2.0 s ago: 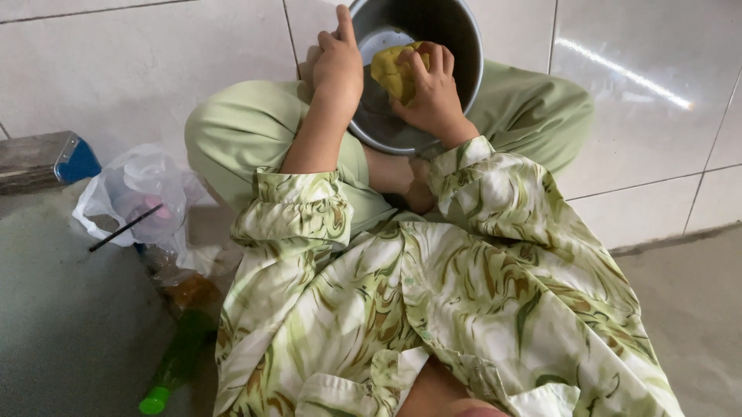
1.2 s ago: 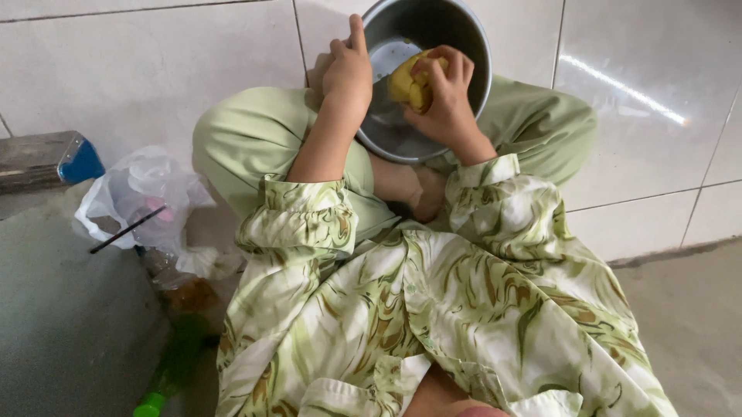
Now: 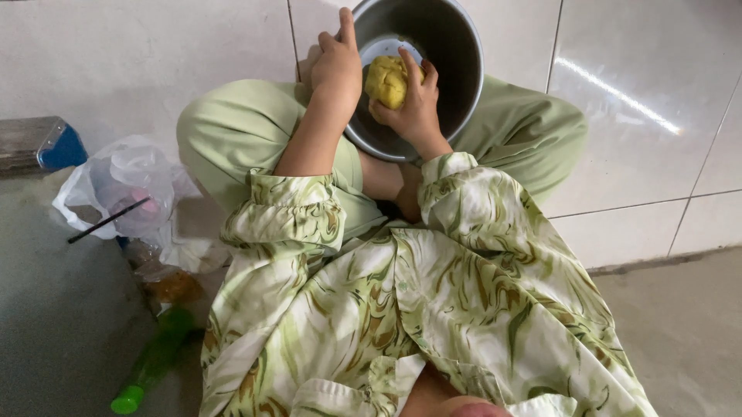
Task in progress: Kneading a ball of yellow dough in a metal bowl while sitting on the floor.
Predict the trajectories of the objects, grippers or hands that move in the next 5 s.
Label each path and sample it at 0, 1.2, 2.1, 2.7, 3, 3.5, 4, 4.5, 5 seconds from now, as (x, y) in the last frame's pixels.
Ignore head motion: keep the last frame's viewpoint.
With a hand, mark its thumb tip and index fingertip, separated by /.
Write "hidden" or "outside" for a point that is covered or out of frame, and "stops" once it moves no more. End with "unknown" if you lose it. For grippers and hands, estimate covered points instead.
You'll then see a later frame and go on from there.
yellow dough ball: (391, 80) (410, 71) (407, 56) (402, 74) (406, 74) (400, 81) (390, 58) (401, 76) (405, 69)
left hand: (342, 64)/(341, 7) (349, 67)/(350, 5) (348, 65)/(350, 20) (350, 56)/(348, 36) (347, 55)/(345, 24) (343, 66)/(346, 8) (349, 48)/(349, 31) (347, 55)/(353, 12) (350, 62)/(350, 7)
right hand: (374, 105)/(403, 52) (406, 80)/(423, 39) (402, 66)/(423, 28) (397, 85)/(407, 50) (405, 95)/(425, 61) (395, 94)/(407, 52) (384, 85)/(383, 38) (401, 101)/(418, 43) (393, 82)/(411, 44)

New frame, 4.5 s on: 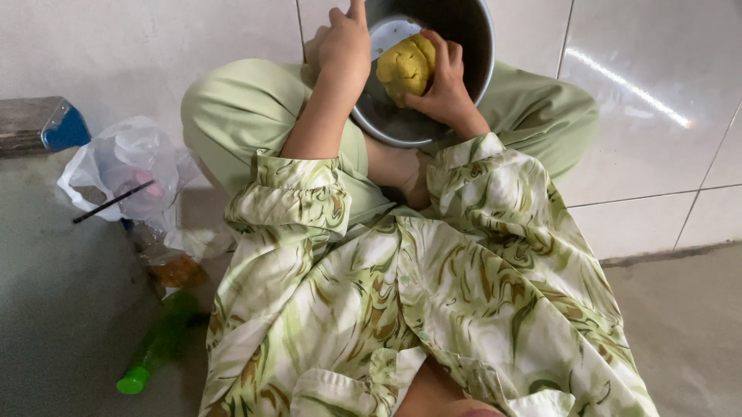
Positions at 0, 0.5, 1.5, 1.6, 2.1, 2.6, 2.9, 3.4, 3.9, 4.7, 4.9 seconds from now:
yellow dough ball: (406, 67) (410, 61) (411, 64) (408, 56) (412, 54) (402, 34) (410, 50) (401, 73) (403, 49) (432, 74) (439, 70)
metal bowl: (419, 64) (422, 65) (419, 69) (419, 65) (420, 63) (422, 65) (423, 66) (421, 68) (422, 66) (428, 81) (428, 78)
left hand: (351, 44)/outside (353, 51)/outside (350, 58)/outside (350, 56)/outside (352, 46)/outside (356, 50)/(355, 3) (353, 51)/outside (354, 46)/outside (352, 52)/outside (436, 92)/(447, 53) (442, 92)/(450, 55)
right hand: (406, 94)/(425, 33) (398, 74)/(418, 34) (392, 95)/(433, 53) (387, 86)/(421, 20) (402, 68)/(432, 29) (388, 57)/(401, 2) (410, 62)/(419, 21) (389, 91)/(389, 50) (409, 69)/(417, 63) (484, 66)/(512, 30) (482, 65)/(511, 29)

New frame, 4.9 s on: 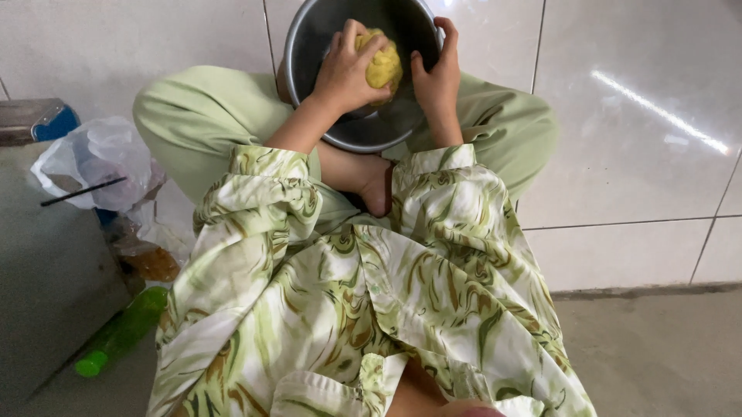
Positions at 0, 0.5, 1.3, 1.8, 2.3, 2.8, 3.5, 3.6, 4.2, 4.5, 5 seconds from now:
yellow dough ball: (376, 63) (375, 66) (366, 64) (366, 65) (372, 54) (380, 47) (380, 73) (388, 69) (384, 71) (372, 57) (388, 49)
left hand: (382, 86)/(384, 47) (386, 108)/(388, 42) (367, 103)/(357, 71) (375, 88)/(383, 43) (368, 84)/(359, 40) (386, 66)/(383, 35) (381, 117)/(363, 43) (404, 104)/(379, 31) (399, 57)/(394, 47) (363, 43)/(361, 26) (400, 56)/(385, 16)
right hand: (418, 58)/(438, 20) (420, 52)/(434, 8) (417, 51)/(435, 10) (412, 48)/(431, 5) (415, 50)/(437, 8) (416, 49)/(437, 7) (418, 47)/(437, 7) (419, 47)/(440, 5) (420, 48)/(439, 7) (422, 53)/(439, 10) (423, 55)/(445, 15)

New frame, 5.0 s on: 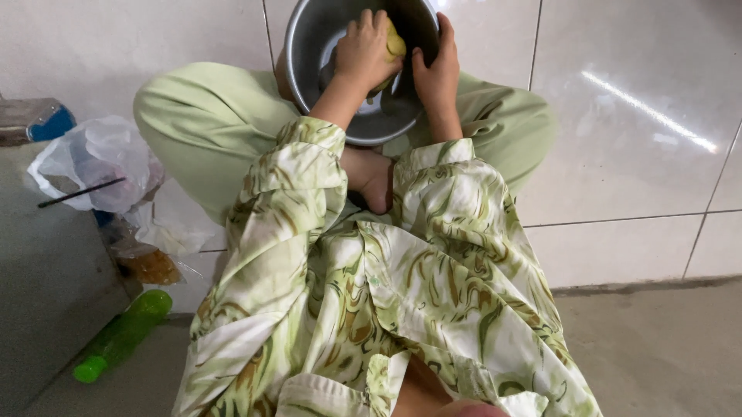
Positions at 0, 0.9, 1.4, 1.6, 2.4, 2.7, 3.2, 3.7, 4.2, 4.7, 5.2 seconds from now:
yellow dough ball: (384, 49) (366, 77) (378, 64) (366, 72) (320, 85) (332, 80) (342, 43) (353, 79) (353, 67) (334, 68) (326, 66)
left hand: (396, 56)/(380, 16) (397, 72)/(403, 58) (378, 79)/(388, 39) (360, 105)/(361, 60) (297, 23)/outside (286, 22)/outside (287, 21)/outside (287, 33)/outside (281, 29)/outside (281, 28)/outside (281, 27)/outside
right hand: (419, 54)/(441, 15) (423, 60)/(440, 21) (419, 54)/(441, 15) (420, 54)/(437, 10) (297, 76)/(321, 31) (322, 88)/(328, 41) (339, 59)/(334, 20) (359, 112)/(358, 64) (359, 63)/(357, 36) (332, 97)/(342, 36) (330, 94)/(334, 48)

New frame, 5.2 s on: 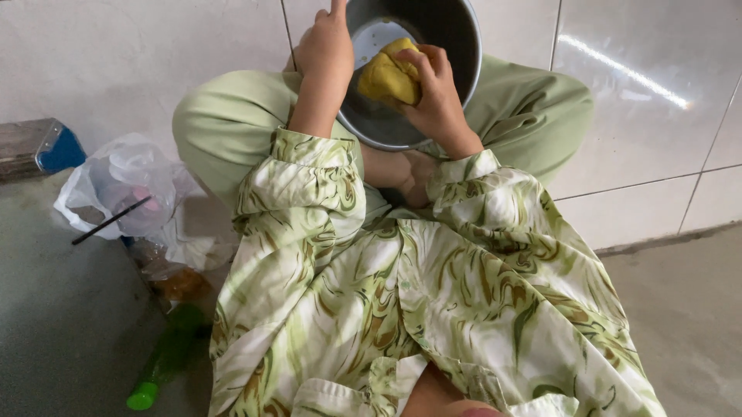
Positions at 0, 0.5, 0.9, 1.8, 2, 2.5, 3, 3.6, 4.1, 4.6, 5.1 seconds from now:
yellow dough ball: (390, 73) (370, 60) (383, 50) (377, 85) (375, 82) (385, 68) (376, 82) (375, 81) (393, 65) (378, 82) (378, 71)
right hand: (391, 100)/(400, 55) (352, 75)/(364, 35) (371, 64)/(383, 27) (380, 94)/(391, 48) (376, 111)/(382, 50) (395, 92)/(400, 62) (368, 95)/(372, 43) (356, 66)/(379, 44) (381, 56)/(406, 43) (358, 100)/(362, 58) (373, 111)/(375, 38)

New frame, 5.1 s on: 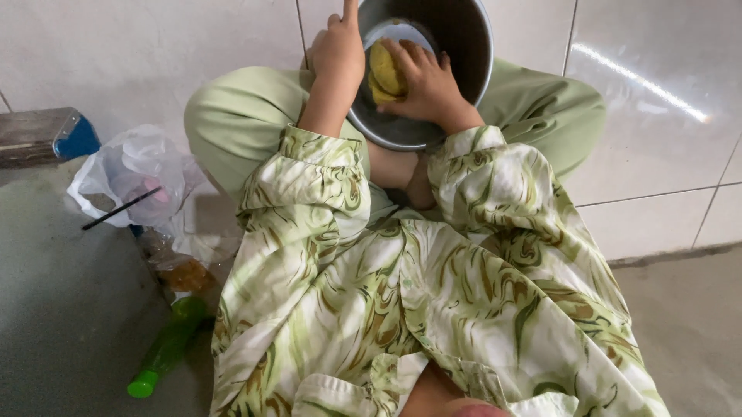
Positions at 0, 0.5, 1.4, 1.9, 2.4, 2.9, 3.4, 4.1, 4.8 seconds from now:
yellow dough ball: (388, 72) (398, 62) (394, 92) (402, 93) (406, 74) (394, 60) (407, 48) (394, 76) (399, 64)
right hand: (381, 111)/(387, 39) (398, 79)/(397, 28) (368, 91)/(377, 60) (399, 95)/(399, 55) (406, 111)/(407, 61) (402, 97)/(387, 41) (425, 52)/(417, 17) (402, 76)/(408, 31) (407, 82)/(413, 27)

